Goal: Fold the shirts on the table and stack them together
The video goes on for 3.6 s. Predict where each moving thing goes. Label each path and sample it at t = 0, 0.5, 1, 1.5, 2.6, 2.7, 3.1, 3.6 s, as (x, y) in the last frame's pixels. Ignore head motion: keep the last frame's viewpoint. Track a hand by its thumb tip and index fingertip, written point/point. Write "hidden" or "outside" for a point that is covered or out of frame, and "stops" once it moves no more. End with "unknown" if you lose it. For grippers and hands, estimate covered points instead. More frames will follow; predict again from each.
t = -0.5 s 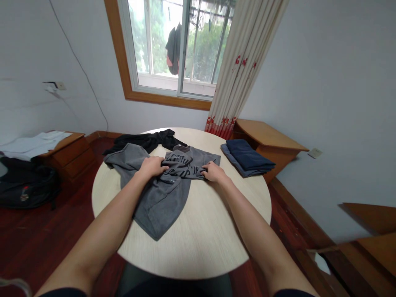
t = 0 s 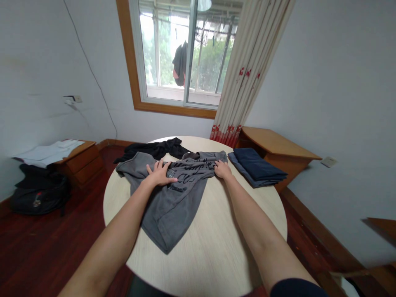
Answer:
gray T-shirt with black lettering: (174, 186) (174, 188) (192, 176) (194, 177) (203, 209) (202, 208) (200, 202) (198, 196)
left hand: (176, 179)/(170, 162) (177, 182)/(172, 164) (182, 184)/(183, 174) (176, 191)/(176, 188) (179, 170)/(178, 173) (175, 168)/(175, 170) (189, 165)/(185, 162) (187, 149)/(185, 145)
right hand: (214, 166)/(215, 162) (186, 204)/(180, 202) (240, 173)/(238, 165) (224, 180)/(221, 168) (242, 173)/(240, 173) (233, 171)/(233, 171) (217, 159)/(223, 157) (229, 149)/(229, 149)

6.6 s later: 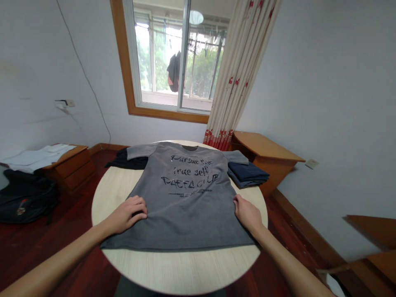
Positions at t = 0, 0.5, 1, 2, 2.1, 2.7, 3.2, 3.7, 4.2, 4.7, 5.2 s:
gray T-shirt with black lettering: (187, 196) (190, 205) (188, 204) (190, 208) (191, 209) (188, 201) (187, 197) stops
left hand: (147, 215)/(145, 217) (166, 219)/(161, 218) (179, 183)/(178, 176) (177, 199)/(176, 189) (184, 201)/(183, 190) (177, 168)/(174, 161) (180, 158)/(177, 155) (178, 157)/(174, 152) unknown
right hand: (237, 201)/(236, 201) (231, 201)/(230, 197) (194, 180)/(194, 176) (211, 196)/(213, 189) (207, 194)/(208, 186) (196, 168)/(199, 164) (193, 160)/(196, 157) (193, 159)/(197, 156) (186, 164)/(188, 159) (197, 165)/(198, 162) (197, 166)/(198, 162)

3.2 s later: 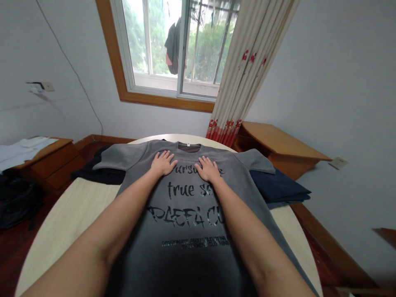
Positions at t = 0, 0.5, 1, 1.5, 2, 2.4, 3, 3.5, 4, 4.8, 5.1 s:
right hand: (196, 164)/(199, 159) (195, 162)/(200, 157) (185, 170)/(189, 162) (201, 172)/(202, 166) (201, 172)/(202, 166) unknown

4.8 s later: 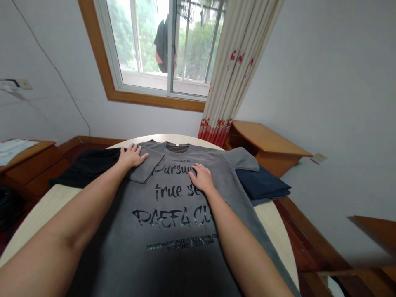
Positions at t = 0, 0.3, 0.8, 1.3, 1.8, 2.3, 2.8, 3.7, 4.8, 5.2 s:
left hand: (148, 153)/(141, 146) (154, 152)/(146, 145) (160, 157)/(154, 150) (154, 164)/(148, 157) (147, 163)/(142, 156) (147, 163)/(151, 168) (143, 167)/(151, 172) (145, 165)/(152, 172) (153, 167)/(155, 170) (155, 168)/(155, 169)

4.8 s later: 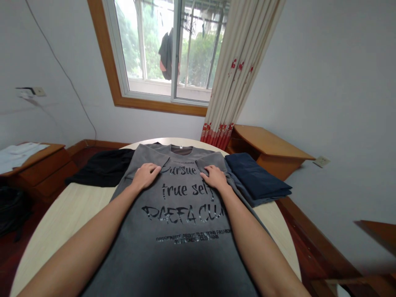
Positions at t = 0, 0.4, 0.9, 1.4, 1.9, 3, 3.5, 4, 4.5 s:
gray T-shirt with black lettering: (184, 216) (183, 215) (183, 216) (187, 215) (185, 212) (186, 214) (185, 217) (180, 229) (178, 235)
left hand: (160, 168)/(161, 171) (162, 170)/(161, 170) (161, 170)/(161, 170) (160, 169)/(161, 170) (160, 170)/(161, 170) (160, 170)/(161, 170) (159, 170)/(160, 169) (143, 191)/(144, 181) (130, 199)/(131, 189)
right hand: (201, 173)/(204, 169) (197, 163)/(198, 159) (198, 145)/(202, 148) (214, 156)/(217, 154) unknown

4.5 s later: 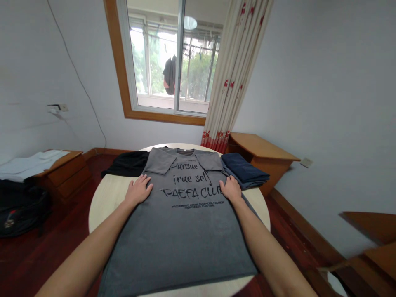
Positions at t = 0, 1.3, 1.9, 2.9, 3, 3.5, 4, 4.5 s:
gray T-shirt with black lettering: (187, 210) (185, 205) (181, 209) (178, 213) (181, 210) (186, 207) (185, 208) (185, 205)
left hand: (152, 184)/(151, 178) (151, 165)/(147, 166) (144, 167)/(137, 168) unknown
right hand: (221, 181)/(227, 179) (210, 184)/(213, 180) (204, 187)/(207, 182) (208, 185)/(213, 183) (209, 182)/(213, 181) (215, 174)/(219, 175) (213, 173)/(215, 173) (200, 165)/(205, 164)

